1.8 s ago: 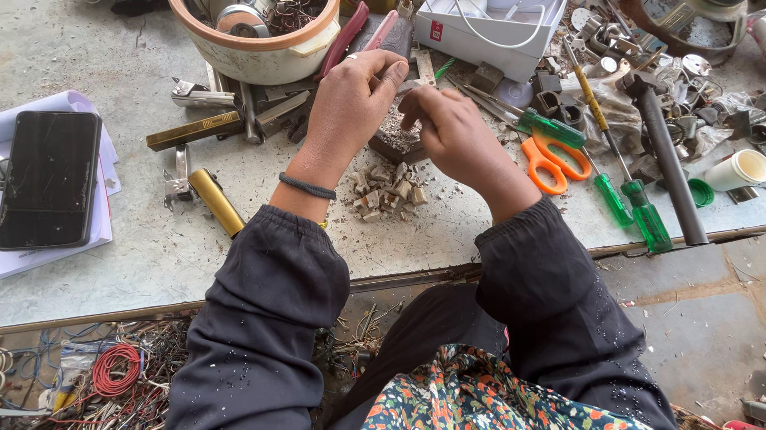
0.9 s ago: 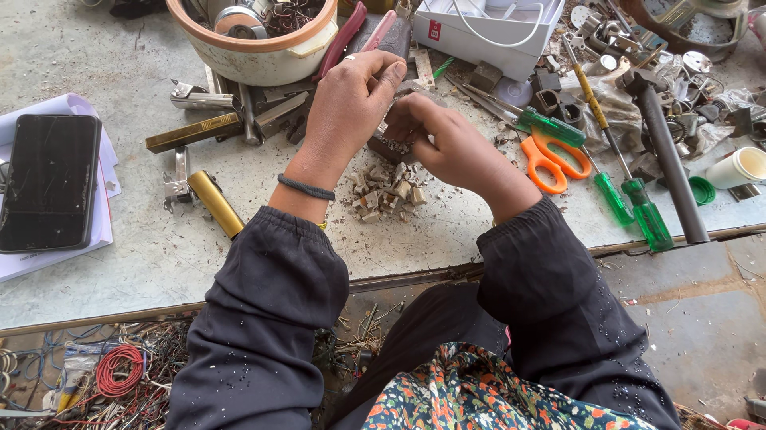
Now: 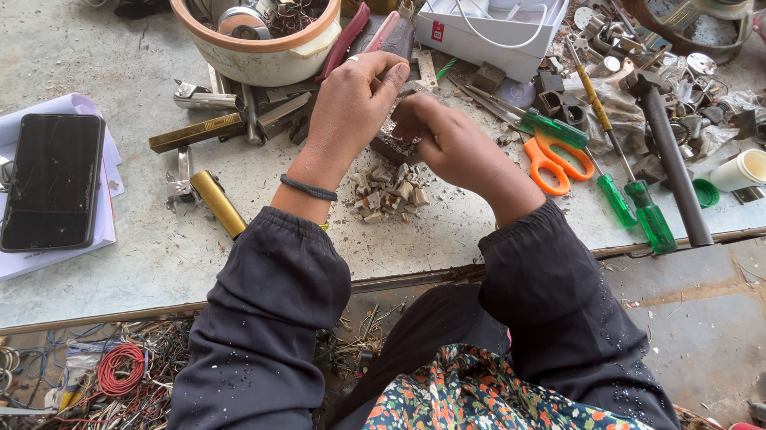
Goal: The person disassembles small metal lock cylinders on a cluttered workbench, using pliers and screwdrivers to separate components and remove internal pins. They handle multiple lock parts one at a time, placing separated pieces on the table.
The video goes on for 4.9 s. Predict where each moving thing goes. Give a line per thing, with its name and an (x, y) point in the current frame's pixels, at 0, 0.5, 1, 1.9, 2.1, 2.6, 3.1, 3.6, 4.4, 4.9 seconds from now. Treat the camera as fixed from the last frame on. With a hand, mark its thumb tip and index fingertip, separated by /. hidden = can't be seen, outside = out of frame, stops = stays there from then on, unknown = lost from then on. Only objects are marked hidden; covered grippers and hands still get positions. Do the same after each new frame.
right hand: (429, 139)/(398, 108) (420, 147)/(394, 129) (467, 96)/(447, 86) (418, 119)/(410, 110) (437, 121)/(420, 113) (423, 137)/(401, 119) (429, 136)/(405, 115) (429, 134)/(400, 107) (430, 133)/(403, 101) (443, 122)/(414, 96)

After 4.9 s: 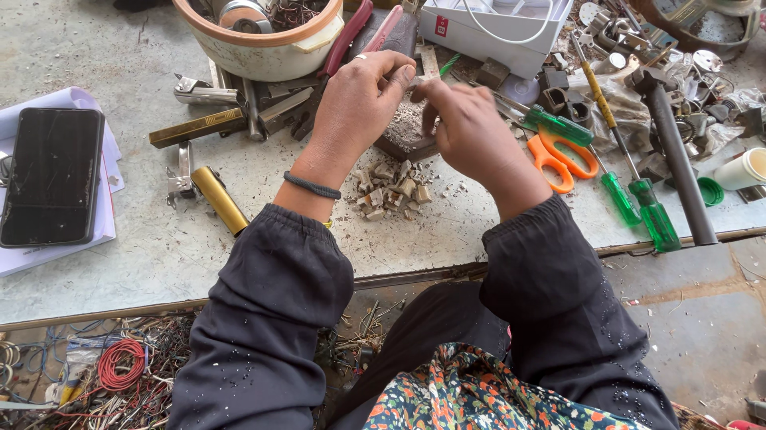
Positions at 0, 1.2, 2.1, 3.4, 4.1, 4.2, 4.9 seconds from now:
left hand: (411, 68)/(410, 66) (410, 68)/(410, 66) (408, 66)/(407, 67) (414, 77)/(411, 71) (416, 131)/(415, 123) (417, 130)/(415, 124) (423, 101)/(423, 91)
right hand: (447, 118)/(419, 91) (439, 118)/(418, 90) (441, 120)/(422, 92) (457, 94)/(465, 90) (494, 89)/(501, 93) (497, 94)/(506, 95) (528, 212)/(535, 196)

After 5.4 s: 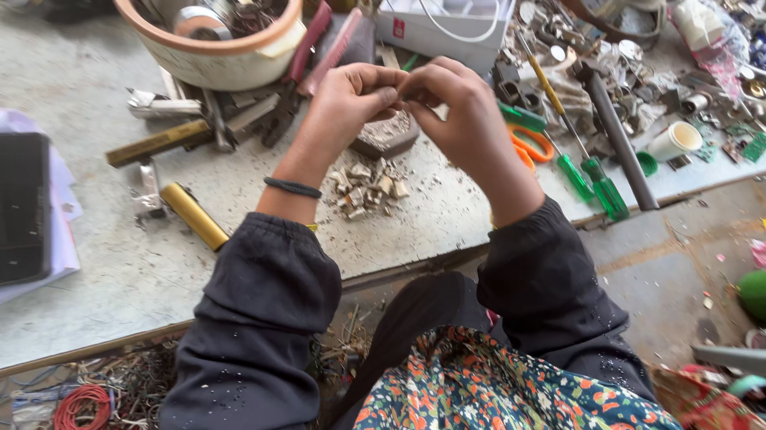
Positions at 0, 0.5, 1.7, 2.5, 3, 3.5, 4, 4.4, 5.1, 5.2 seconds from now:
small dark metal lock piece: (400, 96) (396, 84) (404, 81) (403, 84) (401, 82) (403, 81) (402, 83) (403, 80) (398, 87) (399, 88)
left hand: (394, 91)/(403, 79) (391, 86)/(403, 62) (391, 75)/(402, 68) (395, 81)/(397, 59) (395, 83)/(394, 61) (391, 89)/(407, 63) (403, 90)/(408, 76) (406, 89)/(403, 79) (393, 84)/(391, 81) (394, 84)/(396, 81)
right hand: (408, 107)/(409, 95) (407, 88)/(408, 74) (407, 90)/(415, 76) (406, 85)/(410, 70) (401, 88)/(402, 75) (402, 87)/(403, 73) (405, 86)/(394, 82) (410, 77)/(394, 88) (396, 95)/(396, 77) (397, 93)/(396, 77)

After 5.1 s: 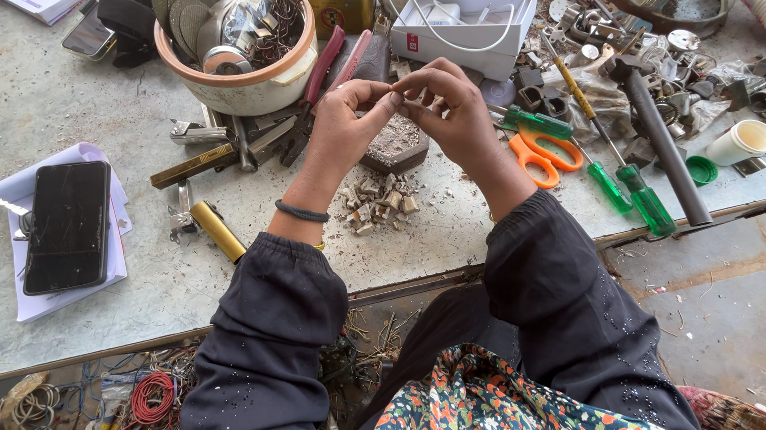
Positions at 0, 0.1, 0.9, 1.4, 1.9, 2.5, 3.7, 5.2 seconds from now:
left hand: (395, 98)/(396, 94) (395, 97)/(401, 94) (394, 94)/(387, 77) (395, 101)/(393, 86) (397, 126)/(405, 119) (408, 121)/(410, 110) (414, 110)/(413, 95) (245, 44)/(239, 40)
right hand: (399, 108)/(397, 91) (399, 106)/(396, 91) (404, 134)/(386, 120) (417, 119)/(400, 109) (477, 104)/(481, 100) (468, 143)/(462, 135) (425, 109)/(428, 95) (432, 101)/(431, 86)

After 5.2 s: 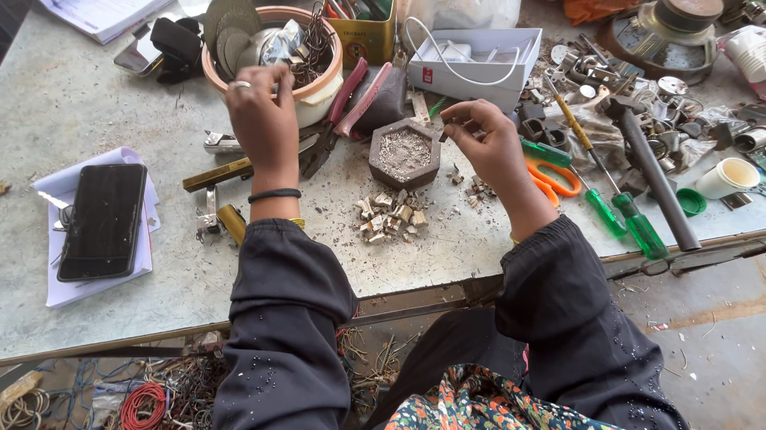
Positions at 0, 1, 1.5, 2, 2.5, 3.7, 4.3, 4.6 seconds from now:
small metal lock part with pins: (445, 131) (439, 123) (445, 123) (442, 125) (456, 120) (434, 125) (435, 130) (419, 128)
left hand: (288, 75)/(283, 72) (433, 132)/(435, 110) (441, 126)/(439, 123) (417, 112)/(420, 110) (297, 62)/(310, 68) (386, 101)/(381, 102) (431, 132)/(428, 129) (404, 107)/(406, 109)
right hand: (446, 130)/(445, 117) (448, 128)/(447, 118) (449, 126)/(450, 123) (445, 130)/(449, 122) (458, 120)/(461, 117) (439, 130)/(440, 121) (435, 138)/(438, 128) (432, 135)/(435, 119)

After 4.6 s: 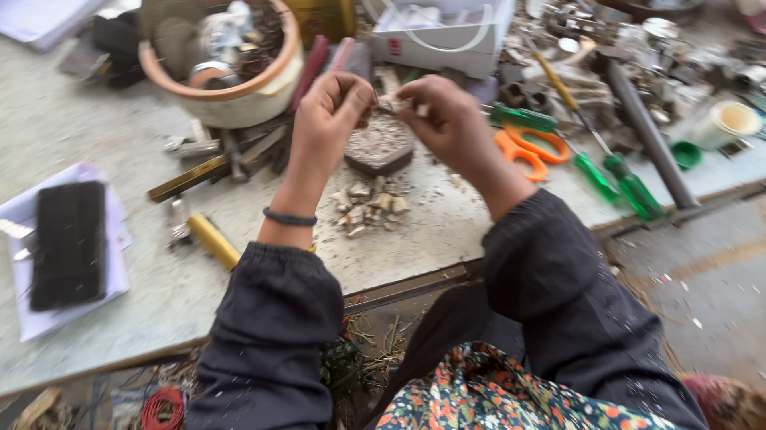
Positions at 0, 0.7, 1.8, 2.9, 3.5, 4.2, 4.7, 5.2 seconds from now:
pliers with red-pink handles: (316, 79) (299, 111) (344, 117) (429, 70) (372, 117) (356, 142) (354, 143) (361, 137)
small metal lock part with pins: (385, 110) (405, 102) hidden (299, 76) (309, 65) (315, 62) stops
left hand: (365, 87)/(369, 89) (320, 131)/(278, 116) (355, 121)/(343, 110) (287, 74)/(307, 49) (313, 72)/(298, 33) (309, 71)/(305, 46) (309, 71)/(309, 50) (323, 65)/(320, 52)
right hand: (401, 115)/(403, 98) (408, 107)/(408, 93) (388, 126)/(380, 85) (444, 79)/(417, 64) (391, 137)/(375, 110) (377, 155)/(367, 126) (390, 144)/(372, 117) (391, 154)/(366, 131)

